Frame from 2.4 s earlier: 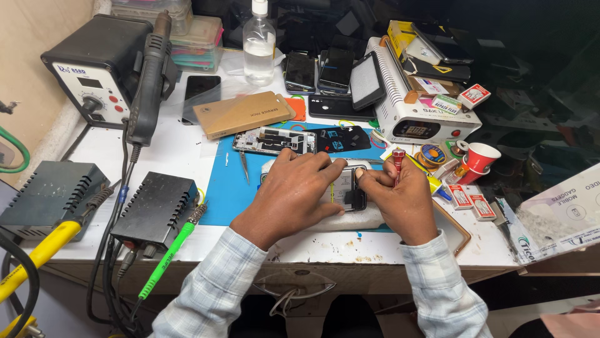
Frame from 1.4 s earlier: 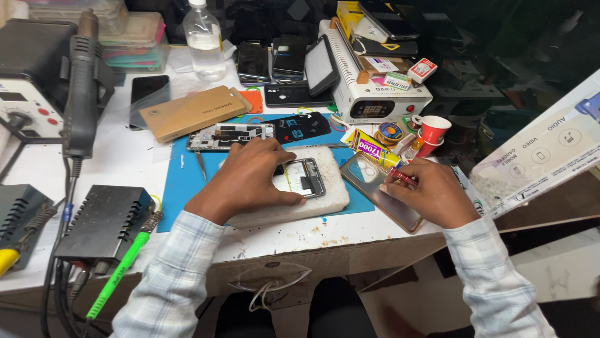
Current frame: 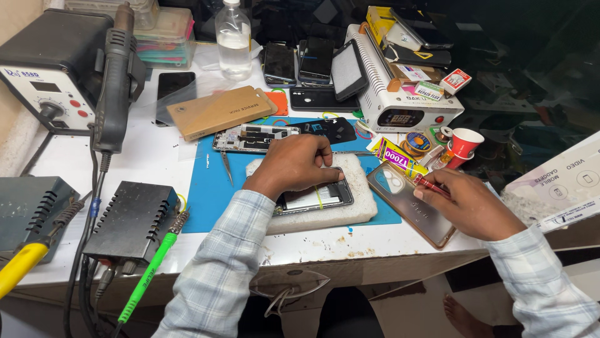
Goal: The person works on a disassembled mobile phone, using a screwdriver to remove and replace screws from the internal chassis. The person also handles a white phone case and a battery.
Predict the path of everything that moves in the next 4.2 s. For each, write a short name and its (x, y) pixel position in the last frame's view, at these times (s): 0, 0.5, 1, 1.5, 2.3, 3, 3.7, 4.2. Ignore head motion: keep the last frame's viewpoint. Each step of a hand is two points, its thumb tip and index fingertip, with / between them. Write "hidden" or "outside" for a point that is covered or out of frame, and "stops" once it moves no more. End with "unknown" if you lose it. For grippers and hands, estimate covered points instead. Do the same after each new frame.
red precision screwdriver: (432, 187) (408, 175) (369, 176) (365, 179) (400, 163) (391, 162) stops
left hand: (341, 181)/(323, 170) (338, 177)/(326, 168) (334, 180)/(327, 165) (334, 182)/(328, 164) (335, 183)/(326, 167) (343, 214)/(328, 171) (345, 213)/(327, 171) (349, 190)/(329, 170)
right hand: (416, 194)/(425, 185) (400, 184)/(394, 185) (357, 188)/(357, 179) (353, 193)/(350, 183) (395, 157)/(429, 141) (385, 157)/(414, 142) (383, 156)/(412, 141) (382, 158)/(409, 143)

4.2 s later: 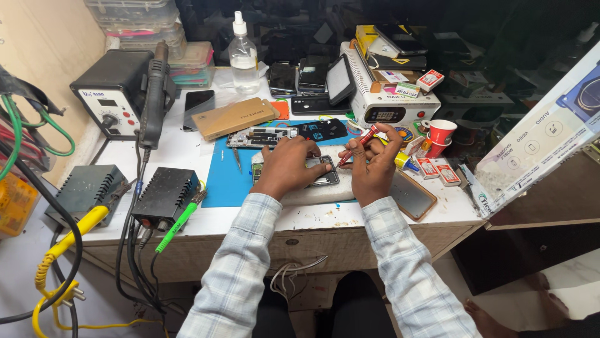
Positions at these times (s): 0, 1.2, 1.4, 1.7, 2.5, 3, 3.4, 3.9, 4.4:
red precision screwdriver: (361, 143) (364, 143) (369, 142) (370, 142) (379, 121) (379, 132) (380, 134) (378, 132) (375, 135)
left hand: (331, 171)/(316, 157) (334, 170)/(330, 169) (333, 167)/(328, 166) (324, 151)/(325, 150) (319, 135)/(324, 133) (324, 148)/(333, 146) stops
right hand: (353, 141)/(375, 127) (356, 139)/(381, 126) (362, 137)/(388, 127) (363, 137)/(387, 127) (384, 112)/(411, 103) (373, 128)/(412, 124) (368, 131)/(410, 123) (369, 129)/(411, 118) (360, 134)/(401, 126)

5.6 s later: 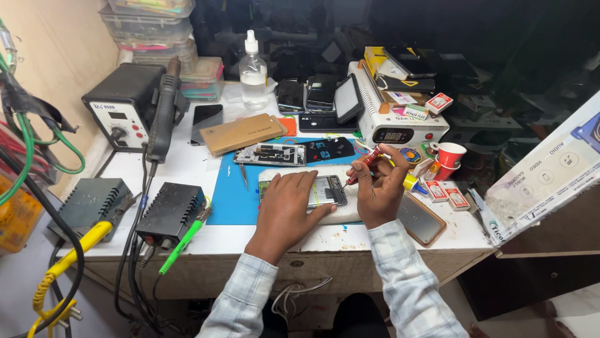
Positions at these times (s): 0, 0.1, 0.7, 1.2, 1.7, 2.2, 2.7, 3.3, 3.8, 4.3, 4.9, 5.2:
red precision screwdriver: (366, 163) (364, 165) (356, 164) (345, 160) (349, 161) (347, 158) (345, 161) (347, 162) (346, 160) (348, 162) (411, 127) (433, 168)
left hand: (333, 210)/(313, 174) (333, 209)/(313, 173) (334, 205)/(327, 177) (330, 207)/(328, 191) stops
right hand: (356, 165)/(381, 149) (355, 164)/(380, 148) (355, 164)/(370, 146) (348, 152)/(352, 138) (348, 158)/(358, 141) (340, 164)/(354, 140) (350, 158)/(355, 141) (343, 159)/(356, 140) (343, 161)/(356, 140) (342, 161)/(357, 143) (396, 135)/(422, 110) (418, 171)/(419, 168)

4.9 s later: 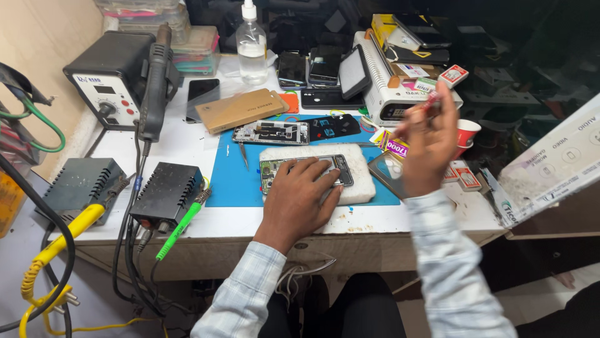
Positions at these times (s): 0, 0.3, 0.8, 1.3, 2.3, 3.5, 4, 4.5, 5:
red precision screwdriver: (430, 103) (449, 150) (440, 181) (431, 181) (349, 145) (349, 147) (349, 147) (375, 106) (366, 134)
right hand: (414, 112)/(444, 85) (434, 152)/(433, 149) (424, 191)/(429, 178) (418, 188)/(424, 178) (338, 156)/(340, 151) (339, 157)/(341, 151) (338, 158)/(340, 152) (368, 117)/(354, 112) (359, 130)/(387, 116)

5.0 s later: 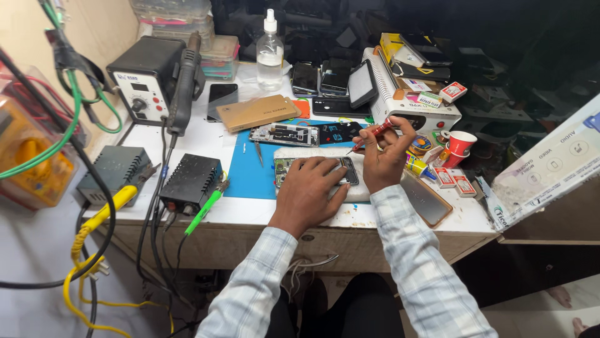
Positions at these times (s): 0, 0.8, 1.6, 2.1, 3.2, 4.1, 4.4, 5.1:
red precision screwdriver: (372, 135) (367, 138) (358, 135) (355, 129) stops
right hand: (365, 131)/(391, 119) (360, 134)/(383, 122) (358, 131)/(371, 115) (353, 121)/(363, 108) (349, 130)/(365, 109) (351, 129)/(365, 108) stops

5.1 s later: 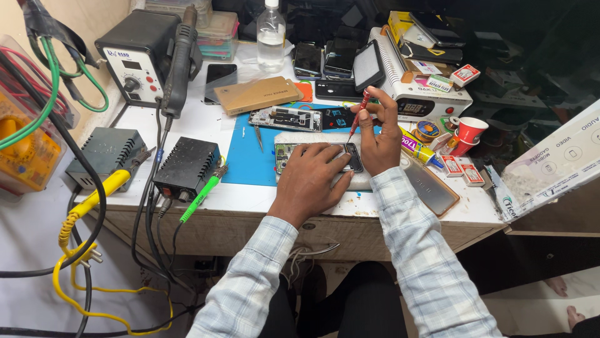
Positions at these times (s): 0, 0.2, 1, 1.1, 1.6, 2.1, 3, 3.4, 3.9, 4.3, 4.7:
red precision screwdriver: (360, 113) (361, 114) (360, 113) (361, 113) (439, 103) (431, 170) (432, 159) (432, 154) (383, 148) (370, 154) (370, 158)
right hand: (359, 111)/(371, 91) (357, 112)/(372, 92) (360, 111)/(371, 91) (359, 111)/(370, 91) (442, 113)/(438, 102) (421, 180)/(426, 171) (424, 164)/(434, 164) (423, 162)/(433, 162) (375, 160)/(378, 157) (361, 166)/(367, 163) (362, 168)/(366, 162)

